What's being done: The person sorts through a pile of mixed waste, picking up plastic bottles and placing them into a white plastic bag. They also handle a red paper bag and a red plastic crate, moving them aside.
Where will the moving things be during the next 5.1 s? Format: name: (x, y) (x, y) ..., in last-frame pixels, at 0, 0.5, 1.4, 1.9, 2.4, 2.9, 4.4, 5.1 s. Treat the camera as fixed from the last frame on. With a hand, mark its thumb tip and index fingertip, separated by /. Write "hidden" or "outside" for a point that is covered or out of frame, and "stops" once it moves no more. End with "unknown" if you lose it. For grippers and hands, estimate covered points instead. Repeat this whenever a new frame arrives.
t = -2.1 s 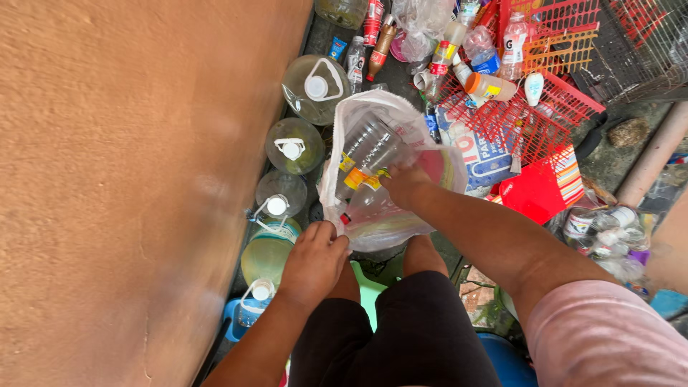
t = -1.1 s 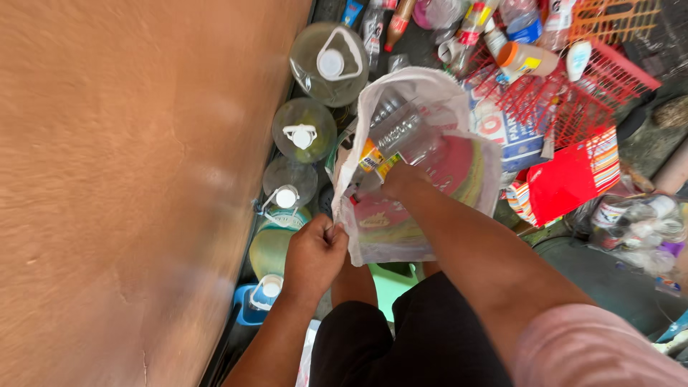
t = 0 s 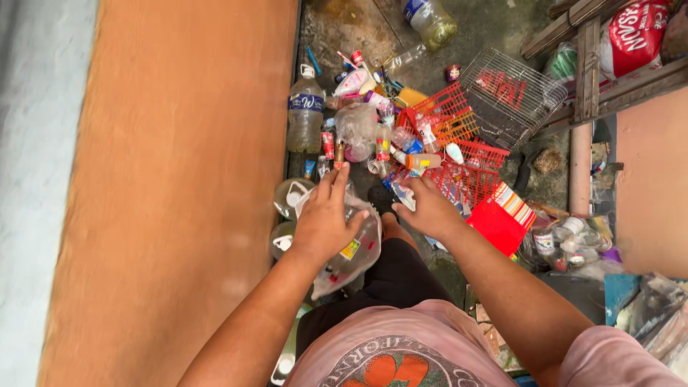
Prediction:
white printed plastic sack: (346, 249) (346, 249) (346, 249) (346, 249) hidden hidden (327, 245) (368, 251)
large clear bottle with blue cap: (404, 58) (404, 58) (412, 57) (427, 57) (450, 77) (450, 93) (322, 245) (323, 246)
left hand: (365, 215)/(342, 162) (378, 83)/(367, 38) (364, 69)/(357, 42) (362, 76)/(348, 53) (370, 75)/(357, 52) (377, 68)/(366, 44) (289, 314)/(283, 290) (275, 268)/(272, 250)
right hand: (396, 208)/(404, 184) (389, 100)/(396, 94) (386, 64)/(381, 57) (388, 67)/(382, 63) (400, 77)/(394, 68) (401, 80)/(401, 77) (324, 271)/(321, 238) (294, 276)/(291, 262)

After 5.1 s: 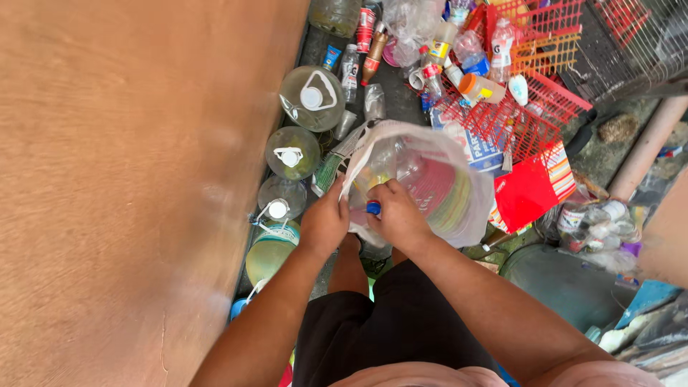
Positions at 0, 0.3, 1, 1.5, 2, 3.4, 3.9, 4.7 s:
white printed plastic sack: (414, 185) (403, 186) (387, 183) (381, 171) (385, 171) (383, 177) (374, 170) (383, 174)
large clear bottle with blue cap: (392, 177) (379, 174) (364, 173) (373, 154) (373, 153) (383, 148) hidden hidden
clear bottle with yellow-orange label and white cap: (352, 168) (352, 168) (352, 168) (352, 168) (352, 168) (398, 192) (404, 180) (375, 163)
left hand: (345, 199)/(341, 174) (334, 193)/(334, 170) (319, 181)/(317, 157) (321, 174)/(319, 146) (319, 174)/(313, 147) (371, 146)/(344, 142) (374, 161)/(369, 152) (312, 193)/(316, 164)
right hand: (370, 216)/(370, 196) (337, 203)/(337, 188) (364, 172)/(363, 177) (352, 149)/(344, 159) (353, 151)/(349, 154) (410, 168)/(396, 181) (413, 159)/(400, 171) (356, 139)/(361, 147)

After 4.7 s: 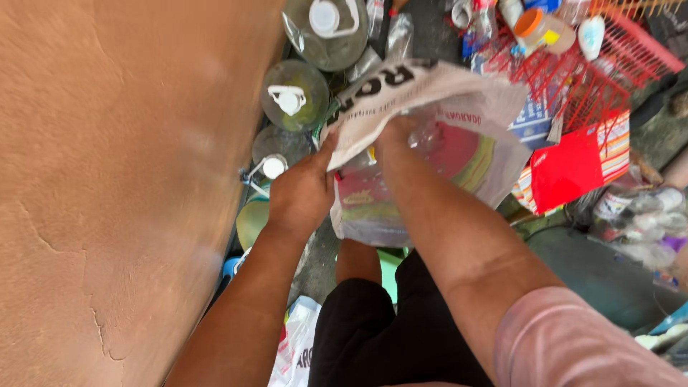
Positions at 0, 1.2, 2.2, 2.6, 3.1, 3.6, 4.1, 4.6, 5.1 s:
white printed plastic sack: (419, 151) (406, 156) (412, 166) (401, 167) (409, 166) (409, 166) (398, 168) (396, 184) (377, 166)
large clear bottle with blue cap: hidden (392, 129) (385, 151) (372, 147) (369, 150) (368, 154) (366, 155) (414, 187) (414, 187)
clear bottle with yellow-orange label and white cap: (409, 134) (371, 116) (373, 121) hidden hidden hidden hidden hidden hidden
left hand: (325, 176)/(333, 135) (330, 169)/(332, 142) (317, 176)/(316, 141) (323, 175)/(325, 138) (317, 165)/(317, 133) (316, 171)/(317, 134) (303, 171)/(294, 145) (343, 253)/(336, 250) (329, 275)/(326, 267)
right hand: (384, 99)/(388, 111) (363, 181)/(352, 146) (346, 210)/(342, 199) (351, 153)/(344, 133) (367, 179)/(359, 110) (366, 180)/(362, 112) (360, 191)/(352, 115) (505, 168)/(521, 140) (466, 142)/(457, 140)

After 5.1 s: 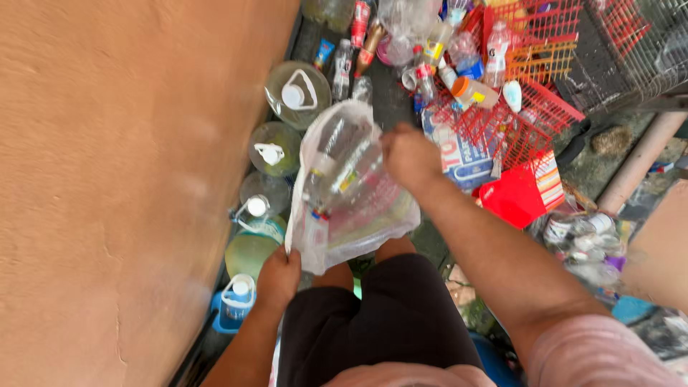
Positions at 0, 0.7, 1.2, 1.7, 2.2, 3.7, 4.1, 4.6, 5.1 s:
white printed plastic sack: (349, 191) (332, 183) stops
small clear Coke bottle with red cap: (424, 77) (424, 77) (411, 85) (412, 80) (441, 58) (339, 47) (315, 69) (309, 178) (340, 182)
small brown bottle with red label: (368, 49) (368, 49) (368, 49) (368, 49) (368, 49) (360, 78) (425, 108) (372, 166) (366, 167)
pinkish Gatorade bottle: (496, 54) (496, 54) (496, 54) (496, 54) (469, 63) (450, 73) stops
left hand: (294, 254)/(294, 253) (408, 156)/(399, 123) (409, 89)/(393, 92) (415, 102)/(399, 110) (438, 81)/(426, 87) (345, 65)/(331, 72) (317, 93)/(287, 86) (304, 206)/(296, 184) (348, 201)/(338, 185)
right hand: (388, 150)/(383, 149) (430, 133)/(432, 127) (412, 117)/(423, 115) (408, 113)/(412, 109) (460, 96)/(474, 88) (372, 83)/(368, 72) (432, 118)/(450, 102) (385, 190)/(402, 161) (374, 186)/(397, 160)

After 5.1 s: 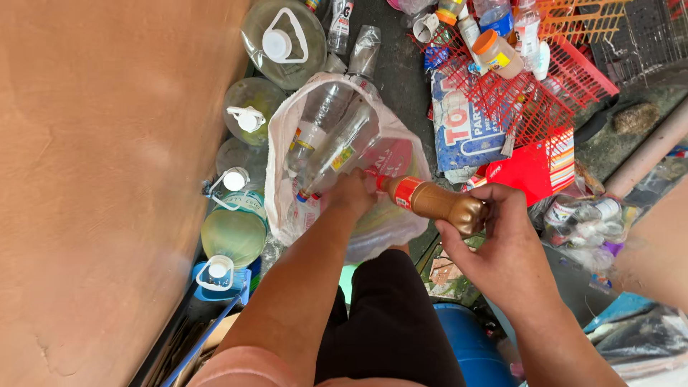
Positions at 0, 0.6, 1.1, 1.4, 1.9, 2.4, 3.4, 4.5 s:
white printed plastic sack: (346, 167) (346, 167) (346, 167) (317, 173) (331, 188) (327, 178) (323, 187) (330, 174)
small brown bottle with red label: (432, 202) (393, 202) (298, 181) (294, 160) (296, 186) (294, 159) (255, 203) (281, 211)
left hand: (375, 200)/(362, 175) (345, 219)/(338, 190) (275, 191)/(271, 179) (271, 195)/(267, 185) (274, 194)/(270, 185) (280, 202)/(274, 193) (235, 265)/(227, 270) (220, 261)/(225, 262)
right hand: (438, 228)/(479, 192) (399, 233)/(422, 187) (308, 207)/(303, 169) (299, 184)/(296, 147) (306, 210)/(294, 177) (305, 187)/(297, 148) (258, 211)/(251, 191) (286, 220)/(278, 204)

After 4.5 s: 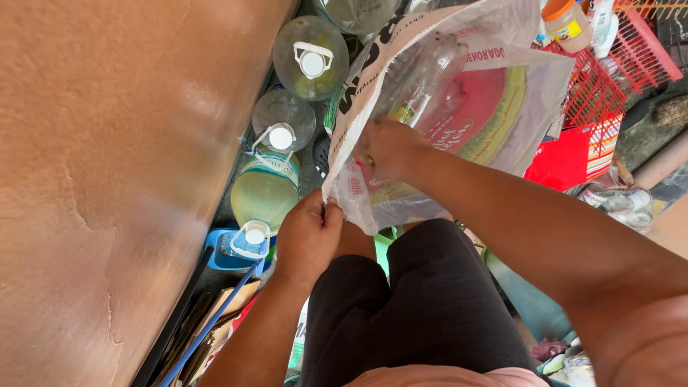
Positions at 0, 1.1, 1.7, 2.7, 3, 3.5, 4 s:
white printed plastic sack: (441, 113) (440, 119) (436, 128) (424, 129) stops
pinkish Gatorade bottle: (602, 19) (602, 19) (602, 19) (602, 19) (602, 19) (593, 0) (567, 48)
clear bottle with blue label and white cap: outside outside outside outside outside outside (553, 0)
left hand: (333, 200)/(331, 203) (334, 201)/(336, 195) (337, 208)/(341, 196) (638, 151)/(606, 97) outside outside outside
right hand: (376, 167)/(365, 151) (351, 175)/(345, 159) (346, 184)/(343, 164) outside/(635, 85) (678, 32)/(605, 43) (569, 28)/(582, 22) (553, 67)/(573, 49)

